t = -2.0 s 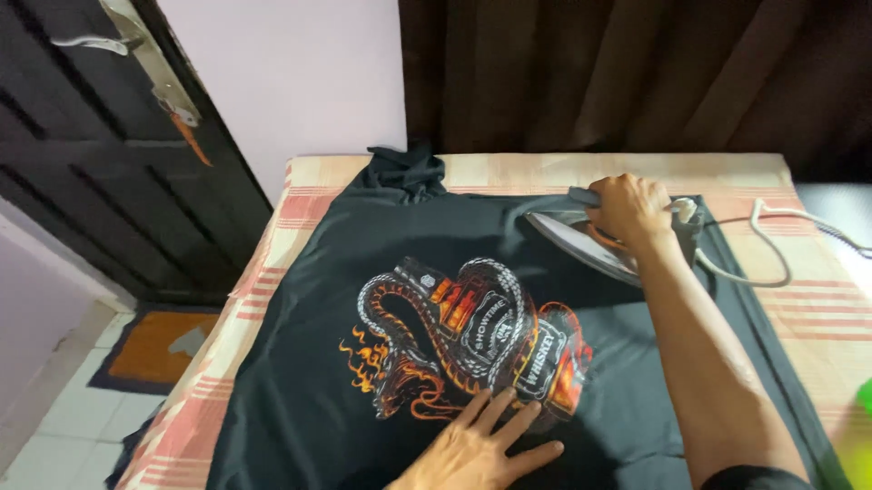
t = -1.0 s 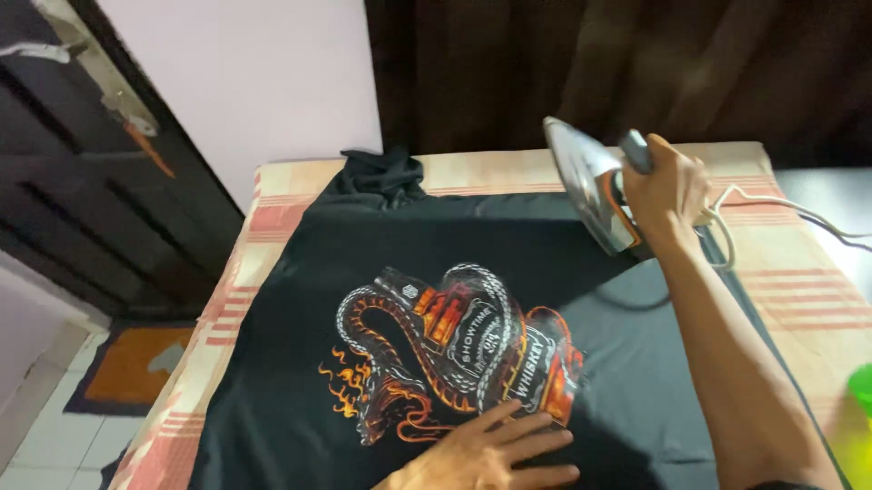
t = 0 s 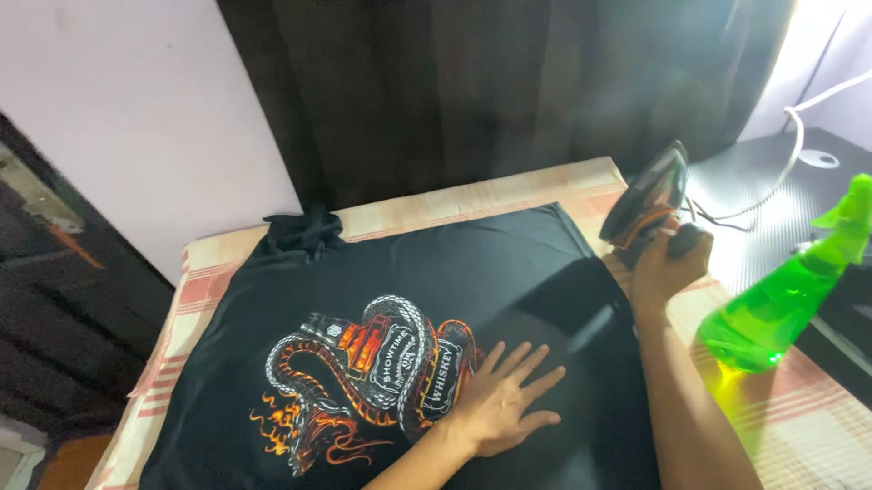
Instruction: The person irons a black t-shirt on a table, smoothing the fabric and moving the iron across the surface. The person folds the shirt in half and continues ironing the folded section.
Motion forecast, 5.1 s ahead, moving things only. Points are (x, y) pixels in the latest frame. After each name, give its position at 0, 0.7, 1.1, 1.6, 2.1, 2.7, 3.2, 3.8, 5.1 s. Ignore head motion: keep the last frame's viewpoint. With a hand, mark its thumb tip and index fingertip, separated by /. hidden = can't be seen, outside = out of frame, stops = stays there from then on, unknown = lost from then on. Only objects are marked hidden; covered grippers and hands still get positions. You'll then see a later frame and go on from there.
electric clothes iron: (651, 215) (657, 218) (647, 215) (647, 209) (660, 188) (641, 201) (634, 206) (507, 302) (507, 302)
black t-shirt with snake print: (395, 367) (395, 367) (395, 367) (395, 367) (395, 367) (395, 367) (395, 367) (395, 367) (420, 482)
left hand: (556, 416)/(562, 370) (528, 420)/(533, 375) (529, 416)/(534, 372) (555, 384)/(558, 350) (662, 304)/(642, 270) (654, 336)/(672, 328) (568, 347)/(579, 314) outside/(392, 480) outside
right hand: (677, 226)/(680, 244) (701, 210)/(692, 222) (682, 209)/(671, 225) (688, 192)/(678, 217) (696, 179)/(692, 208) (666, 195)/(663, 226) (659, 204)/(696, 207) outside unknown

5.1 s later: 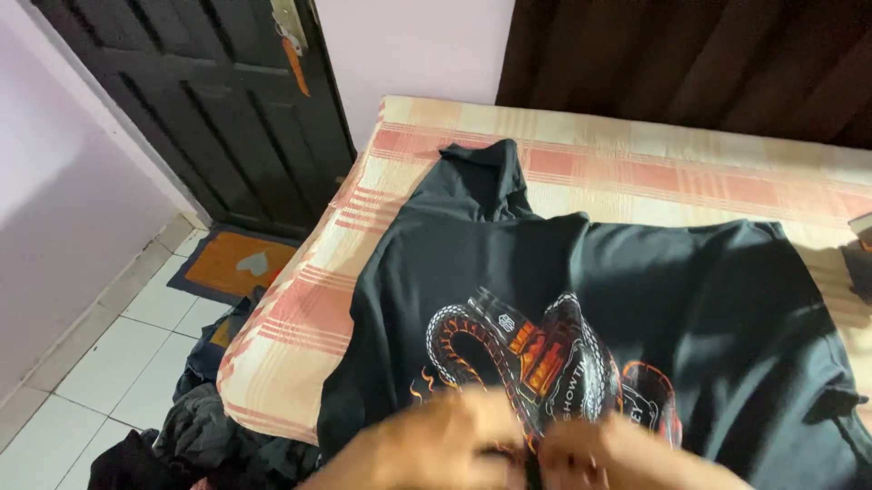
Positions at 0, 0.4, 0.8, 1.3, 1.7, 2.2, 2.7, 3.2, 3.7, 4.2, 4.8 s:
black t-shirt with snake print: (572, 381) (569, 382) (556, 380) (544, 369) (535, 368) (530, 371) (526, 358) (523, 360) (522, 349) stops
left hand: (515, 467)/(513, 458) (420, 244)/(387, 229) (388, 296)/(370, 291) (451, 204)/(436, 187) (457, 176)/(459, 168) (462, 163)/(460, 157) (466, 163)/(460, 152) (512, 238)/(507, 225) (493, 232)/(476, 197) (469, 241)/(430, 197) (458, 258)/(403, 201)

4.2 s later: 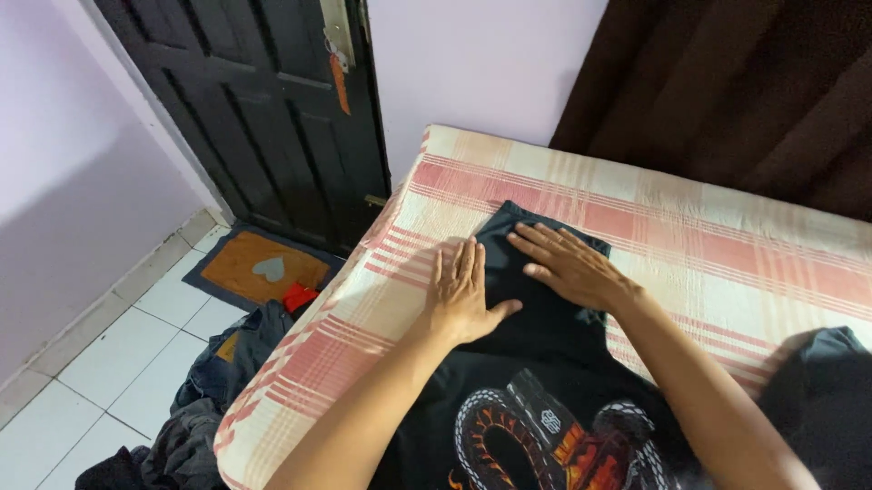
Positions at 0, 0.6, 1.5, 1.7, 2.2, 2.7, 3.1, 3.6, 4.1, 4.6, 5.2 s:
black t-shirt with snake print: (565, 449) (565, 449) (565, 449) (565, 449) (565, 449) (565, 449) (565, 449) (565, 449) (565, 449) (565, 449) (644, 479)
left hand: (523, 308)/(480, 248) (508, 327)/(450, 248) (537, 346)/(519, 272) (536, 344)/(518, 272) (531, 328)/(503, 261) (532, 326)/(500, 259) (529, 330)/(480, 253) (526, 310)/(487, 249) (540, 331)/(529, 272) (542, 332)/(534, 270) (716, 434)/(719, 385)
right hand: (520, 271)/(506, 241) (481, 265)/(465, 241) (559, 270)/(548, 234) (567, 251)/(562, 218) (521, 287)/(515, 243) (527, 252)/(531, 210) (501, 271)/(493, 231) (498, 265)/(491, 230) (569, 295)/(550, 257) (629, 323)/(604, 285) (798, 386)/(780, 389)

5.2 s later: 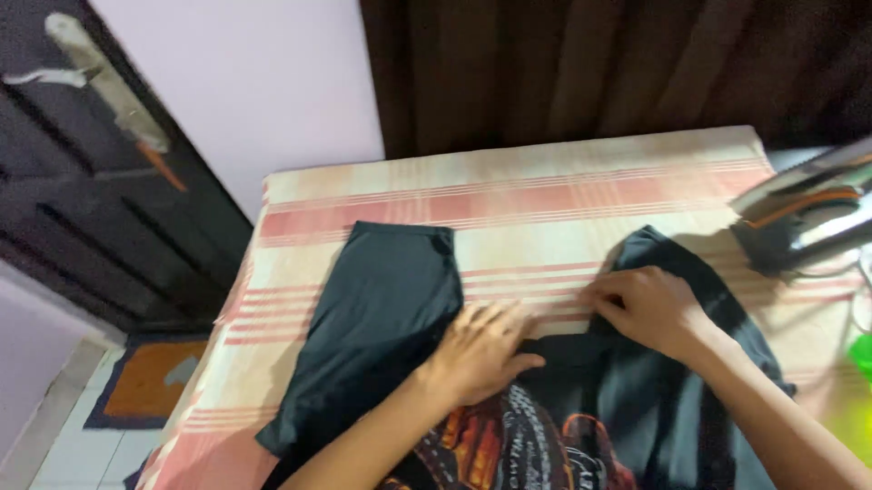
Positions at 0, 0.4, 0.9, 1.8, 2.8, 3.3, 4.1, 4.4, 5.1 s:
electric clothes iron: (804, 215) (804, 215) (800, 202) (424, 260) (401, 242) (400, 241) (395, 245) (397, 293) (386, 291)
black t-shirt with snake print: (525, 422) (517, 430) (517, 430) (487, 407) (482, 416) (481, 414) (480, 417) (469, 420) (468, 418)
left hand: (539, 362)/(534, 319) (625, 366)/(615, 317) (509, 379)/(506, 324) (331, 333)/(319, 317) (331, 331)/(315, 306) (329, 330)/(314, 305) (326, 355)/(290, 333) (301, 375)/(274, 376) (297, 356)/(272, 378)
right hand: (588, 294)/(585, 300) outside (810, 215)/(836, 213) (376, 244)/(395, 219) (364, 221)/(378, 213) (365, 219)/(377, 213) (359, 231)/(371, 221) (368, 278)/(382, 270) (352, 278)/(367, 269)

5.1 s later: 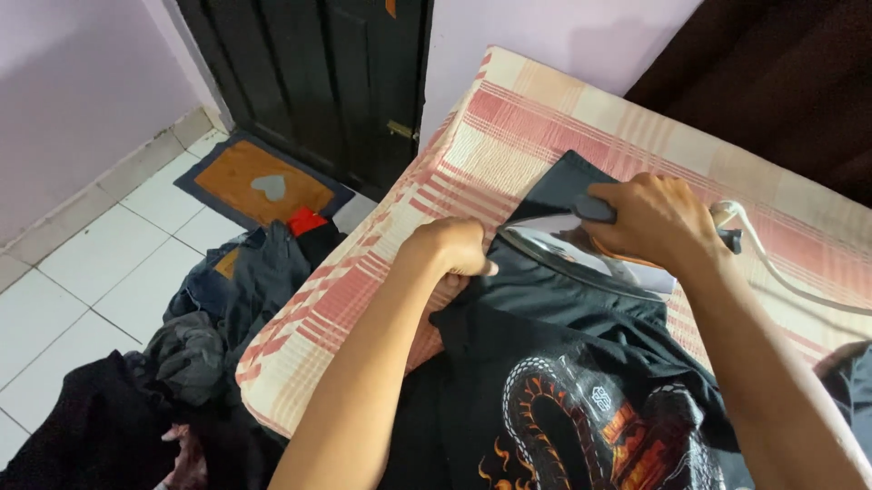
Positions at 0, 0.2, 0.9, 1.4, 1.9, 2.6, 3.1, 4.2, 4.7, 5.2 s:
electric clothes iron: (599, 252) (597, 263) (584, 244) (602, 258) (611, 255) (623, 246) (628, 241) (609, 277) (604, 257) (600, 254)
black t-shirt with snake print: (613, 422) (611, 423) (614, 431) (610, 429) (614, 429) (618, 439) (620, 440) (613, 432) stops
left hand: (501, 270)/(465, 275) (495, 273)/(462, 281) (489, 279)/(455, 281) (513, 288)/(461, 272) (515, 285)/(462, 255) (516, 283)/(459, 279) (520, 287)/(459, 270) (512, 287)/(455, 271) (497, 296)/(453, 283) (495, 291)/(453, 287)
right hand: (590, 221)/(606, 220) (579, 241)/(603, 239) (570, 210)/(584, 196) (583, 224)/(603, 211) (600, 214)/(613, 219) (614, 206)/(627, 197) (624, 197)/(640, 204) (581, 249)/(624, 251) (588, 232)/(592, 217) (578, 226)/(585, 211)

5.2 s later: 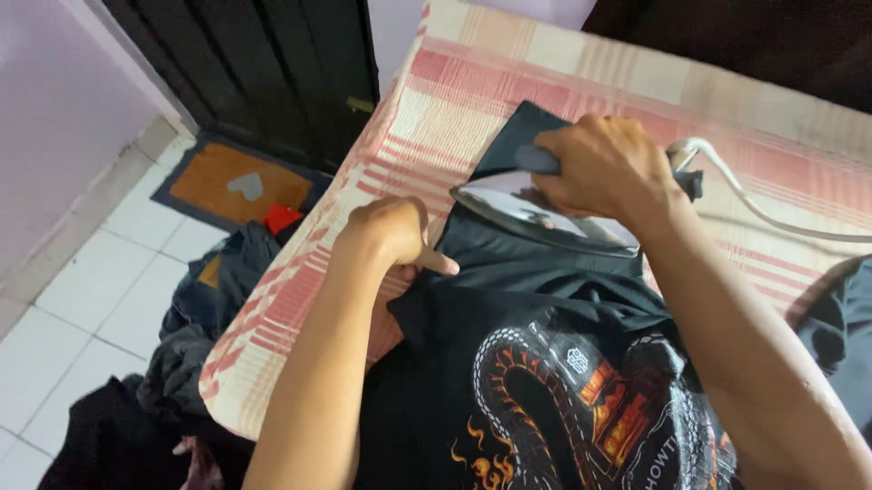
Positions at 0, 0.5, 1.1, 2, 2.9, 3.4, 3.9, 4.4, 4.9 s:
electric clothes iron: (561, 207) (557, 202) (559, 224) (560, 218) (578, 137) (611, 192) (615, 151) (619, 162) (629, 210)
left hand: (453, 264)/(410, 265) (449, 272)/(408, 273) (461, 269)/(409, 252) (460, 269)/(409, 236) (522, 244)/(519, 188) (532, 267)/(521, 199) (536, 265)/(521, 195) (529, 245)/(525, 201) (479, 229)/(509, 231)
right hand: (534, 180)/(542, 163) (527, 171)/(541, 156) (548, 188)/(574, 188) (552, 184)/(571, 175) (563, 91)/(584, 80) (615, 141)/(634, 142) (621, 96)/(645, 91) (617, 106)/(652, 92) (626, 158)/(641, 165)

